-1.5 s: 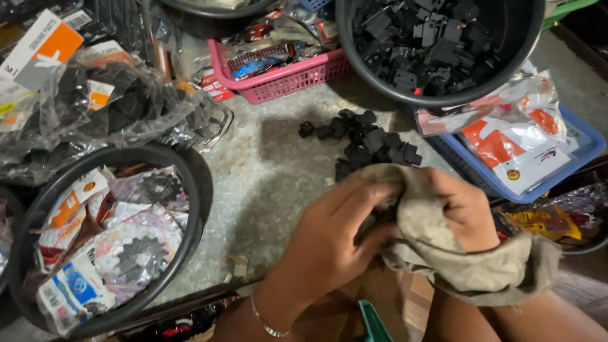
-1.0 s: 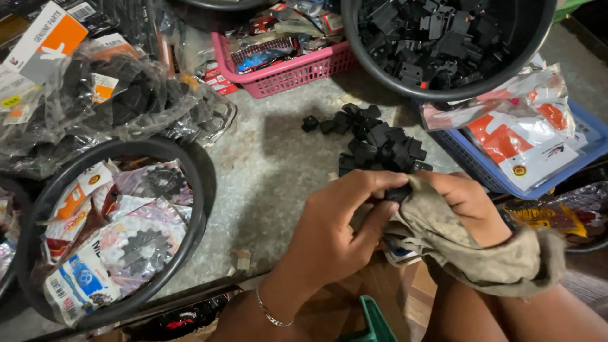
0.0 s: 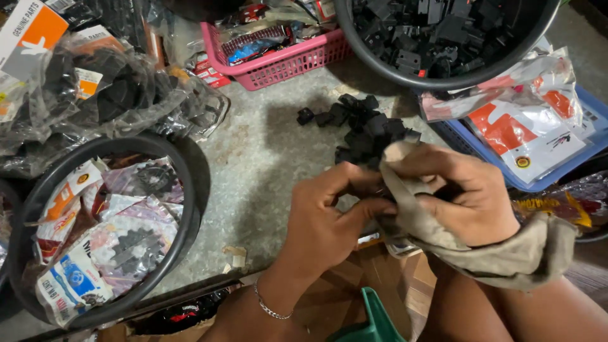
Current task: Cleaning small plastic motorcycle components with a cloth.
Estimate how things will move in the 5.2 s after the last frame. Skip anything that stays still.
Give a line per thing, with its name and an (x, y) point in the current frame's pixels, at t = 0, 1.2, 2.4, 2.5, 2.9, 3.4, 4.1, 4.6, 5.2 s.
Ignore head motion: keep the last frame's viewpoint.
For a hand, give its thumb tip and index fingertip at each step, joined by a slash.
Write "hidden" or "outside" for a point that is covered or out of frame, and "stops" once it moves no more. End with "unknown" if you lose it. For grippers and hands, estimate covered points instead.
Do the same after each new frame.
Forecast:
beige cleaning cloth: (461, 237) hidden (456, 190) (435, 232) (375, 194) (394, 210) (424, 252) (477, 230) (475, 194)
small black plastic switch: hidden (336, 156) (363, 161) hidden hidden hidden (401, 222) (382, 212) hidden
left hand: (385, 209)/(384, 191) (341, 158)/(344, 142) (341, 167)/(353, 147) (359, 180)/(367, 157) (366, 191)/(375, 169) (385, 205)/(397, 193) (404, 248)/(420, 218) (368, 231)/(369, 192) outside

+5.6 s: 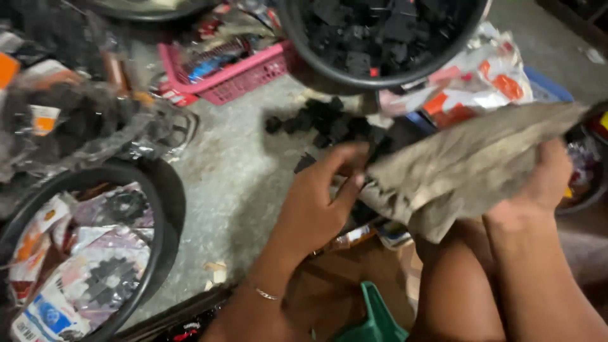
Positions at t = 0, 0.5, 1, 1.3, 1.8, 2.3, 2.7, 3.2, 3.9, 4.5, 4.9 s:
beige cleaning cloth: (461, 166) (499, 166) (465, 166) (433, 148) (370, 219) (381, 229) (409, 232) (451, 171) (434, 171) (356, 213) (392, 229)
small black plastic switch: hidden (372, 197) (346, 170) (338, 168) (324, 192) (333, 196) (361, 196) (349, 309) hidden hidden hidden
small black plastic switch: hidden hidden hidden hidden hidden hidden hidden hidden (318, 165) (328, 196) (336, 224)
left hand: (359, 181)/(361, 149) (366, 211)/(364, 180) (338, 207)/(336, 176) (348, 204)/(341, 175) (345, 205)/(338, 185) (349, 207)/(348, 205) (353, 208)/(363, 194) (350, 323)/(379, 326) (319, 186)/(307, 136) (337, 220)/(328, 158) (338, 249)/(349, 185)
right hand: (538, 126)/(507, 109) (559, 133)/(511, 117) (498, 166)/(487, 126) (416, 188)/(414, 146) (353, 212)/(346, 176) (361, 211)/(358, 192) (393, 225)/(390, 194) (476, 145)/(481, 122) (476, 175)/(473, 162) (352, 239)/(351, 210) (383, 222)/(398, 189)

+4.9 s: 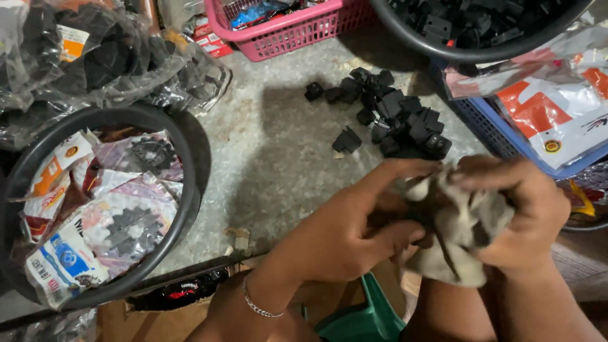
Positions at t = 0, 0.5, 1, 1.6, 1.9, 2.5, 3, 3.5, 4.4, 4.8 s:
beige cleaning cloth: (456, 223) (495, 177) (505, 174) (478, 148) (433, 180) (456, 211) (502, 175) (506, 170) (460, 183) (435, 170)
small black plastic switch: (346, 142) (346, 142) (355, 142) (385, 141) (389, 169) (398, 224) (405, 269) hidden hidden hidden
small black plastic switch: (313, 91) (313, 91) (313, 91) (313, 91) (313, 91) (313, 91) (313, 91) hidden hidden (314, 133)
left hand: (409, 239)/(432, 169) (420, 299)/(439, 309) (355, 160)/(363, 124) (395, 174)/(396, 119) (419, 191)/(437, 154) (428, 230)/(457, 184) (428, 296)/(416, 289) (389, 65)/(404, 17) (344, 121)/(358, 98) (291, 113)/(299, 102)
right hand: (446, 215)/(471, 181) (530, 141)/(549, 125) (528, 145)/(558, 122) (514, 151)/(553, 107) (428, 210)/(418, 136) (433, 205)/(424, 185) (556, 139)/(551, 125) (546, 137)/(550, 117) (475, 162)/(463, 146) (509, 158)/(451, 129)

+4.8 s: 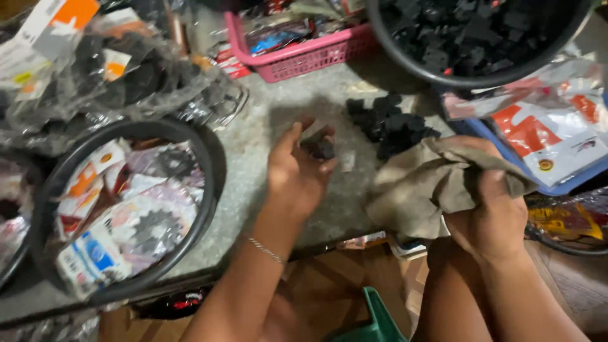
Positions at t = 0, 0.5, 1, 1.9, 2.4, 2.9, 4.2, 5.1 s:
beige cleaning cloth: (432, 182) (420, 175) (436, 213) (507, 210) (502, 200) (479, 193) (470, 252) (539, 219)
small black plastic switch: (321, 148) (357, 147) (384, 191) (419, 216) hidden hidden hidden hidden
small black plastic switch: hidden hidden hidden hidden (412, 149) (399, 183) (441, 240) hidden
left hand: (301, 128)/(308, 119) (346, 160)/(354, 124) (412, 208)/(400, 180) (445, 242)/(448, 229) (416, 132)/(413, 82) (413, 202)/(408, 164) (447, 262)/(472, 213) (422, 30)/outside
right hand: (499, 172)/(447, 146) (464, 173)/(440, 136) (419, 217)/(416, 174) (550, 182)/(553, 167) (544, 168)/(550, 150) (550, 198)/(517, 166) (458, 242)/(457, 229) (572, 194)/(574, 174)

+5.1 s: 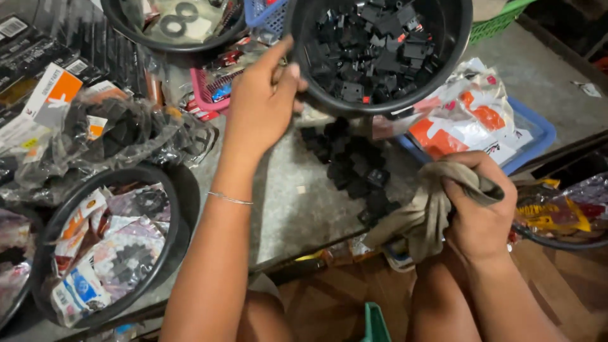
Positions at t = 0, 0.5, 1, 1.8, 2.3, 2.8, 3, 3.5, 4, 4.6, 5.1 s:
beige cleaning cloth: (427, 209) (429, 209) (394, 202) (363, 205) (338, 213) (317, 201) (308, 173) (322, 185) (309, 198) (323, 200) (303, 198)
handful of black plastic switches: hidden hidden (327, 146) (303, 165) (316, 191) (274, 189) (256, 185) (263, 181) (264, 188) (281, 192) (267, 181)
left hand: (293, 75)/(295, 50) (305, 159)/(327, 120) (314, 149)/(328, 130) (290, 164)/(293, 144) (303, 168)/(311, 164) (255, 164)/(265, 159) (241, 159)/(241, 163) (281, 178)/(276, 174) (283, 183)/(288, 175) (295, 197)/(298, 175) (273, 174)/(277, 175)
right hand: (449, 185)/(445, 168) (448, 187)/(445, 169) (391, 184)/(393, 165) (372, 179)/(362, 159) (330, 203)/(327, 179) (331, 178)/(318, 166) (341, 129)/(319, 123) (318, 161)/(292, 148) (312, 211)/(291, 163) (327, 164)/(322, 167) (317, 177)/(309, 157)

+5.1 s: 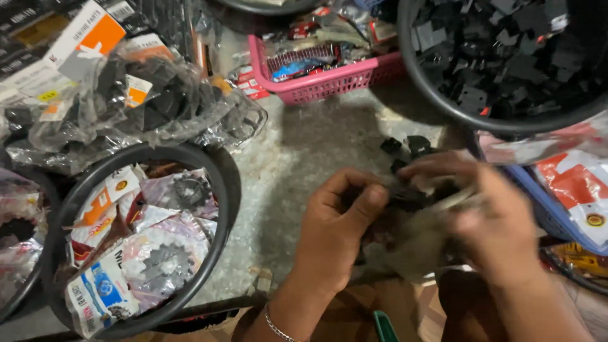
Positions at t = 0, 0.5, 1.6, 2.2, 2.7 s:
beige cleaning cloth: (418, 233) (421, 244) (476, 212) (387, 239) (447, 216)
handful of black plastic switches: (366, 199) (380, 219) (325, 194) (350, 200) (388, 190)
left hand: (379, 194)/(379, 194) (414, 227)/(403, 218) (314, 168)/(322, 163) (338, 180)/(349, 170) (399, 191)/(403, 175)
right hand: (459, 214)/(422, 175) (435, 201)/(418, 191) (510, 173)/(531, 93) (377, 225)/(376, 197) (428, 210)/(420, 168)

